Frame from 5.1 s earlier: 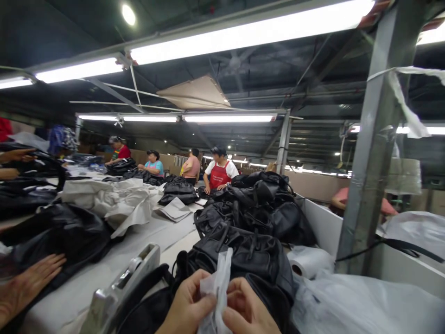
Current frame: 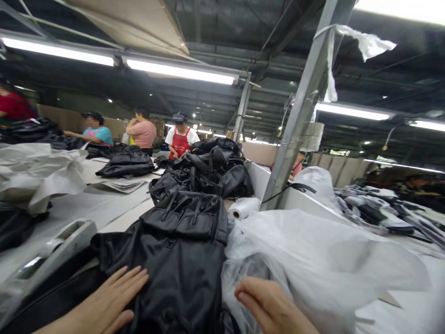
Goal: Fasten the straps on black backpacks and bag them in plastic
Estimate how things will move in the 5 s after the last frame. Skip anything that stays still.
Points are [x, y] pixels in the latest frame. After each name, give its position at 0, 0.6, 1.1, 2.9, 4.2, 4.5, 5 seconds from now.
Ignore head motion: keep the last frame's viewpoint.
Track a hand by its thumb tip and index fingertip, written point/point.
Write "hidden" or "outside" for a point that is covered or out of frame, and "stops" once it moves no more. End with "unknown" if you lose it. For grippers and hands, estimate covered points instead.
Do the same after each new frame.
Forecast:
black leather backpack: [177, 260] [177, 260] [177, 260] [156, 275] [162, 240] [169, 235] [169, 240]
black strap clip: hidden hidden hidden [204, 261] [140, 262] [150, 260] [143, 275]
right hand: [249, 288]/[239, 294] [235, 265]/[233, 272] [236, 276]/[231, 280] [203, 266]/[203, 260] [131, 245]/[129, 251] [139, 246]/[137, 257] [134, 273]/[138, 276]

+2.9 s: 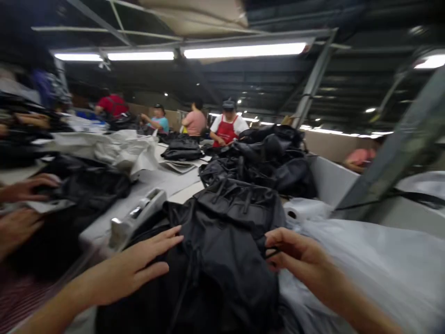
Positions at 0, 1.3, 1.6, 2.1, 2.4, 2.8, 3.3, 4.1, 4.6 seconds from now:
black leather backpack: [219, 246] [225, 219] [228, 215] [227, 220] [227, 224] stops
black strap clip: [273, 250] [208, 231] [215, 232] [209, 242] [207, 245] [197, 268] [195, 270] hidden hidden
left hand: [161, 269]/[178, 242] [183, 260]/[179, 280] [196, 242]/[193, 262] [205, 241]/[203, 259] [208, 247]/[209, 240] [186, 280]/[188, 280] [181, 275]/[180, 280] [201, 265]/[199, 250] [201, 274]/[199, 272]
right hand: [272, 255]/[271, 250] [202, 215]/[197, 219] [207, 218]/[203, 226] [202, 238]/[204, 242] [199, 242]/[205, 246] [200, 256]/[199, 263] [200, 273]/[201, 272] [201, 269]/[208, 266] [208, 244]/[204, 250]

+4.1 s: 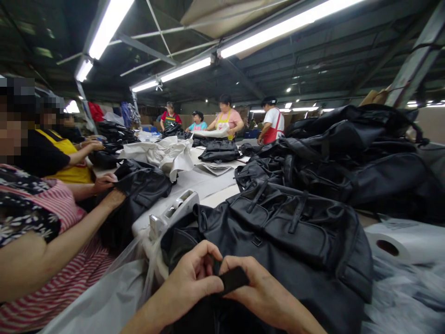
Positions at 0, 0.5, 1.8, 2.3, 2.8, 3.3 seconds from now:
black leather backpack: [263, 244] [260, 241] [255, 241] [253, 242] stops
black strap clip: hidden hidden [238, 255] [236, 256] [237, 262] [244, 261]
left hand: [221, 285]/[221, 264] [220, 296]/[219, 292] [239, 270]/[236, 276] [233, 271]/[230, 273] [232, 280]/[237, 289] [233, 291]/[237, 281]
right hand: [220, 290]/[229, 290] [232, 259]/[226, 266] [235, 264]/[247, 266] [240, 269]/[247, 268] [242, 278]/[244, 266] [242, 274]/[250, 282]

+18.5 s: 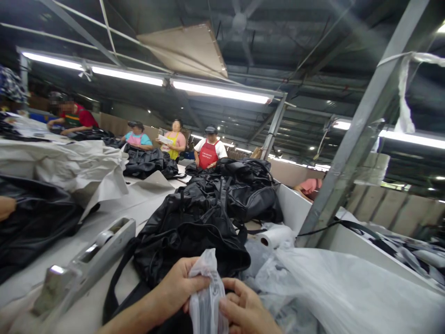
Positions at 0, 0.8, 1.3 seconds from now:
black leather backpack: [186, 246] [180, 250] [183, 257]
translucent plastic bag: [207, 295] [212, 268] [208, 255]
left hand: [213, 279]/[210, 281] [177, 269]/[190, 250] [186, 245]/[189, 245]
right hand: [224, 297]/[220, 286] [212, 306]/[206, 299] [206, 262]/[201, 266]

